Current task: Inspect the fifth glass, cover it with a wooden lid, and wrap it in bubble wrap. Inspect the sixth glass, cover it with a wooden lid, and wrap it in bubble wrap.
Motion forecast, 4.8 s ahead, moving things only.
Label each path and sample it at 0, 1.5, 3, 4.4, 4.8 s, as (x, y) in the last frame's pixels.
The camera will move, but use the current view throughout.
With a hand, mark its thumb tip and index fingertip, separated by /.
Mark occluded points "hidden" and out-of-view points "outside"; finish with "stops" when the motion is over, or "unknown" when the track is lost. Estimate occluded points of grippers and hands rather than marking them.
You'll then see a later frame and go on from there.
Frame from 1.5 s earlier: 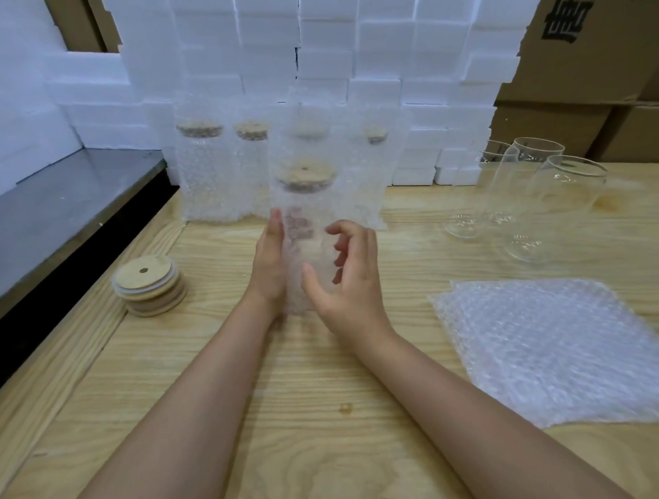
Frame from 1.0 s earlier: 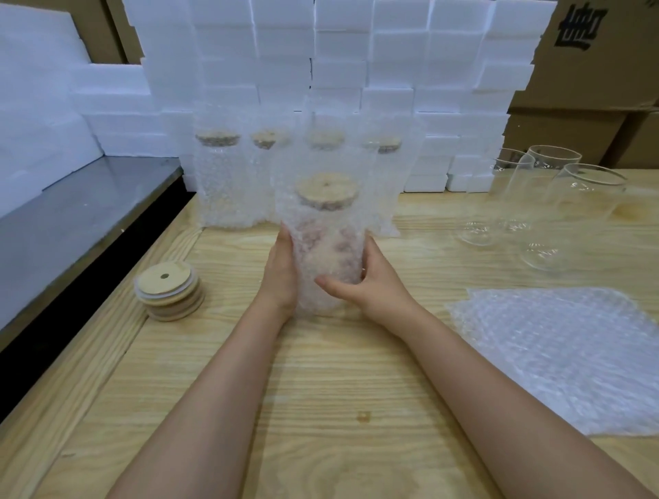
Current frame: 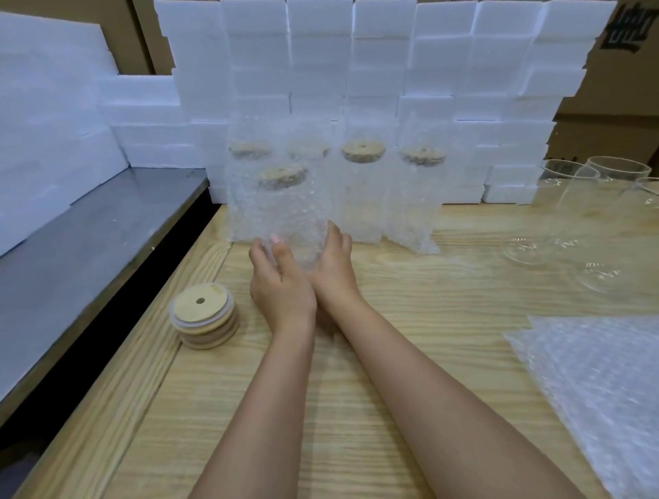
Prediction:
bubble-wrapped glass with wooden lid: (288, 218) (258, 206) (268, 219) stops
clear drinking glass: (546, 212) (546, 212) (468, 238) (401, 265) (408, 274)
left hand: (269, 237)/(271, 240) (294, 229)/(254, 212) (418, 277)/(382, 233) (415, 288)/(384, 228) (416, 292)/(395, 237)
right hand: (277, 259)/(322, 220) (365, 241)/(382, 224) (461, 219)/(483, 201) (382, 294)/(426, 233) (407, 249)/(440, 247)

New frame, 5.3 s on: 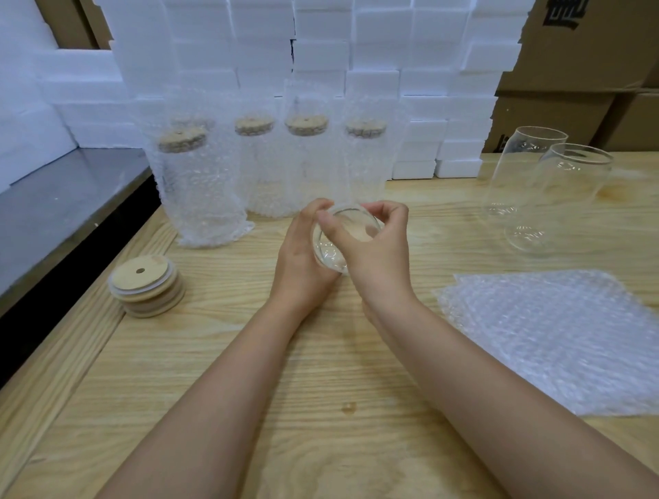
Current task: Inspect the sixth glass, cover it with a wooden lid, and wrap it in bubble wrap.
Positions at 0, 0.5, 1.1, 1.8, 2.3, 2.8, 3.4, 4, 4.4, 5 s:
clear drinking glass: (344, 238) (325, 224) (337, 230) (337, 231) (334, 207) (334, 210) (332, 229) (329, 230) (326, 232) (314, 235)
left hand: (352, 256)/(327, 203) (351, 248)/(310, 197) (349, 252)/(317, 198) (353, 253)/(320, 200) (355, 242)/(309, 186) (323, 207)/(286, 182) (327, 210)/(294, 188) (318, 209)/(302, 207) (314, 209)/(279, 206) (297, 200)/(334, 212)
right hand: (315, 213)/(359, 205) (317, 262)/(334, 199) (346, 200)/(351, 204) (325, 263)/(343, 202) (332, 278)/(355, 196) (349, 227)/(363, 195) (366, 217)/(341, 199) (354, 217)/(334, 203) (309, 248)/(332, 203) (322, 260)/(329, 196)

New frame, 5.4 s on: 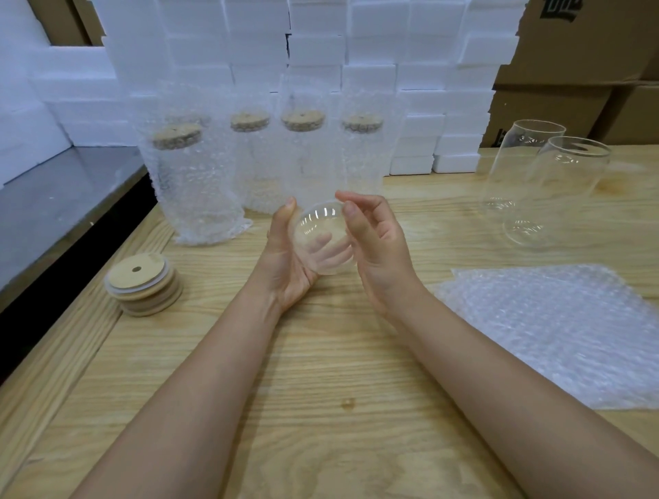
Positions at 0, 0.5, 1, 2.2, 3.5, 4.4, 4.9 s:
clear drinking glass: (326, 237) (324, 229) (336, 218) (338, 207) (338, 204) (346, 201) (331, 201)
left hand: (308, 199)/(337, 207) (298, 189)/(341, 200) (304, 193)/(350, 209) (310, 187)/(345, 210) (326, 201)/(339, 200) (300, 197)/(326, 202) (310, 197)/(313, 189)
right hand: (339, 212)/(338, 200) (294, 241)/(329, 194) (364, 181)/(344, 191) (355, 218)/(370, 236) (363, 236)/(349, 243) (365, 225)/(359, 237) (364, 213)/(362, 226)

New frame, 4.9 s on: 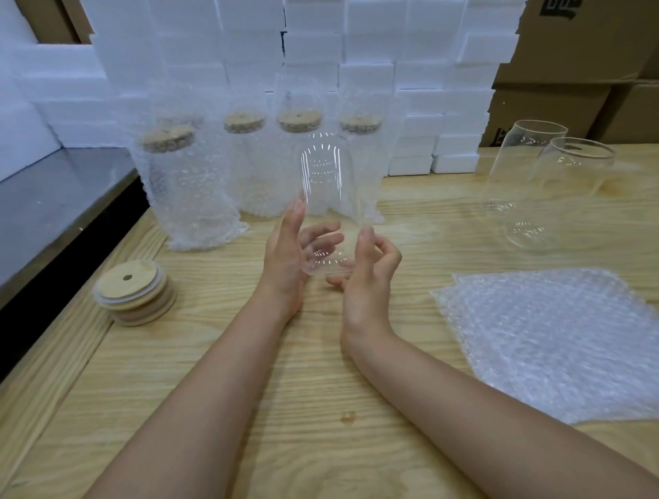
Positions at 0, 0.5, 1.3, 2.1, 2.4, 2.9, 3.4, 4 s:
clear drinking glass: (328, 206) (338, 204) (328, 204) (321, 207) (323, 209) (358, 221) (353, 242) (355, 223)
left hand: (307, 201)/(311, 193) (286, 197)/(303, 187) (301, 197)/(317, 201) (320, 200)/(324, 205) (325, 219)/(311, 191) (367, 260)/(331, 184) (356, 264)/(326, 200) (370, 280)/(328, 195)
right hand: (364, 218)/(361, 231) (342, 227)/(357, 228) (311, 236)/(362, 222) (354, 231)/(338, 235) (343, 227)/(340, 214) (395, 216)/(358, 210) (383, 222)/(367, 209) (395, 217)/(360, 209)

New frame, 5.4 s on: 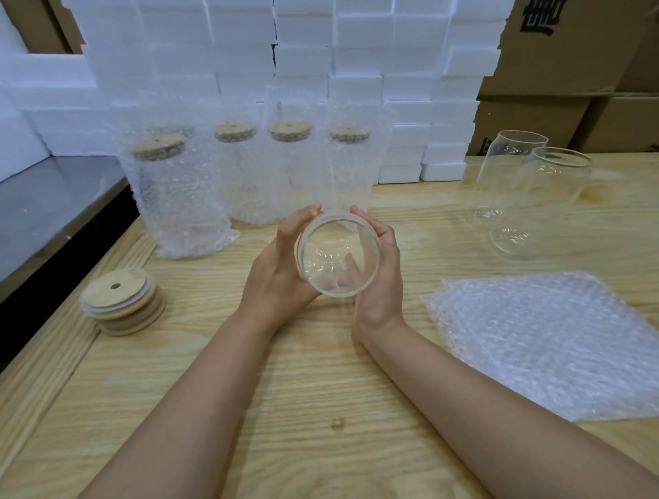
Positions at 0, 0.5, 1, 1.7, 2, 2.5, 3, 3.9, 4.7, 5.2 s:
clear drinking glass: (337, 253) (339, 235) (344, 228) (330, 234) (326, 236) (325, 235) (325, 235) (319, 236) (321, 236) (315, 233)
round wooden lid: (115, 288) (115, 288) (115, 288) (115, 288) (115, 288) hidden hidden (314, 174) stops
stack of wooden lids: (127, 316) (127, 316) (127, 316) (127, 316) (127, 316) (148, 317) (183, 299) (176, 288) stops
left hand: (346, 278)/(312, 213) (360, 291)/(314, 206) (362, 282)/(317, 205) (353, 273)/(314, 212) (258, 195)/(247, 211) (169, 310)/(152, 263) (222, 263)/(186, 233) (358, 155)/(309, 163) (359, 244)/(289, 192) (337, 266)/(284, 209)
right hand: (366, 235)/(350, 216) (380, 225)/(347, 216) (386, 220)/(346, 217) (368, 228)/(340, 224) (359, 229)/(341, 238) (359, 230)/(341, 246) (361, 231)/(344, 242) (355, 231)/(342, 242) (355, 233)/(338, 251) (429, 230)/(428, 208)

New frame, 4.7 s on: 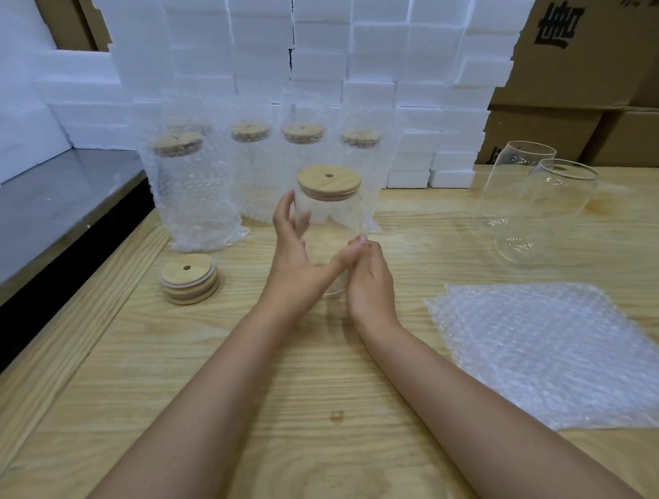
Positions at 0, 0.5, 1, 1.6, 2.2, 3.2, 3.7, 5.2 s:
clear drinking glass: (329, 235) (324, 232) (321, 230) (311, 219) (311, 219) (311, 219) (311, 219) (383, 176)
round wooden lid: (329, 180) (329, 180) (329, 180) (329, 180) (329, 180) (329, 180) (329, 180) (436, 115)
bubble wrap bag: (545, 350) (545, 350) (539, 322) (386, 265) (347, 310) (345, 325) (348, 323) (357, 315)
left hand: (365, 245)/(300, 192) (343, 266)/(294, 208) (341, 261)/(297, 211) (287, 234)/(270, 217) (326, 257)/(329, 271) (341, 268)/(384, 250) (309, 270)/(330, 268) (332, 254)/(325, 242)
right hand: (361, 235)/(344, 251) (434, 234)/(434, 213) (559, 328)/(563, 336) (419, 251)/(418, 245) (357, 293)/(351, 274) (372, 296)/(359, 276) (373, 230)/(370, 210) (405, 136)/(435, 112)

